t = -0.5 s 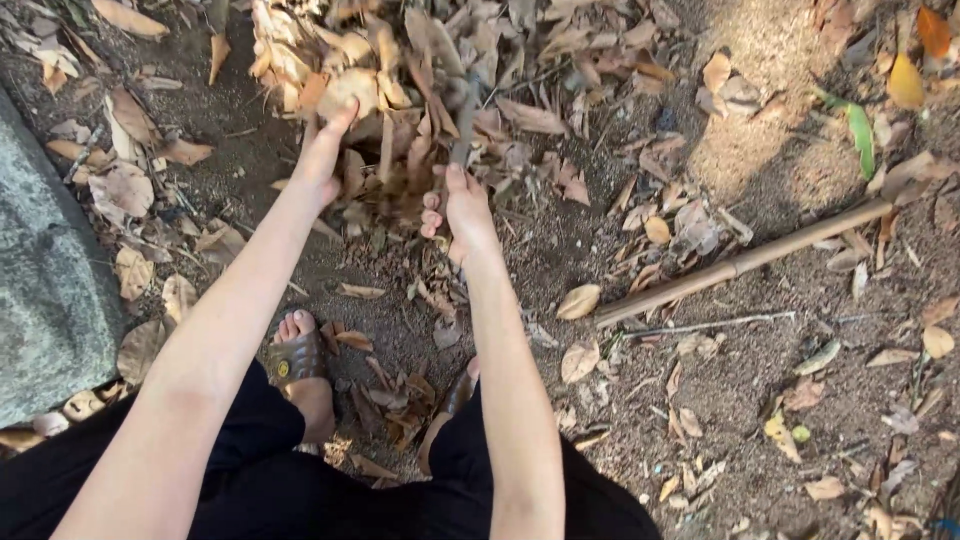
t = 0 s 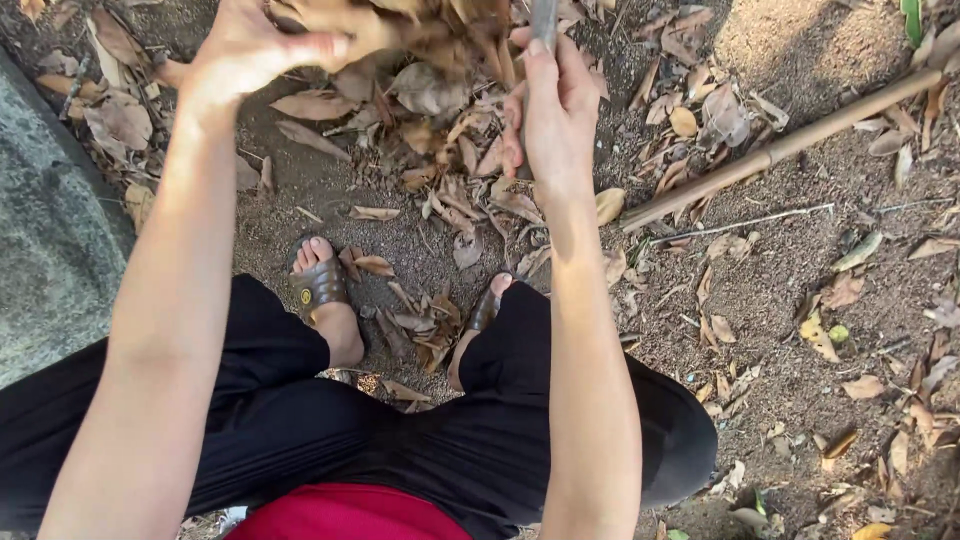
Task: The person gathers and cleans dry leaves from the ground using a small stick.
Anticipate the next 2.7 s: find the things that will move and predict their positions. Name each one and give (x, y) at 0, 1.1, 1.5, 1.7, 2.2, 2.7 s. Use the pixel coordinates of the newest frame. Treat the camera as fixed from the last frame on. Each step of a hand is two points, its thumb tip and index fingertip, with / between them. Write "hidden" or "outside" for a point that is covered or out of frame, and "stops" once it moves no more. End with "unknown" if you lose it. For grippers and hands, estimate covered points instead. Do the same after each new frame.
small grey stick tool: (543, 27) (458, 82) (480, 47) (591, 62) (471, 181) (456, 84)
bunch of dry leaves: (413, 33) (398, 42) (401, 29) (422, 67) (450, 109) (401, 40)
left hand: (344, 46)/(329, 1) (377, 53)/(345, 45) (333, 22)/outside (281, 10)/(293, 21) (382, 142)/(352, 156) outside
right hand: (535, 46)/(510, 35) (443, 122)/(424, 123) (462, 95)/(459, 79) (548, 99)/(536, 95) (462, 177)/(439, 170) (435, 105)/(406, 97)

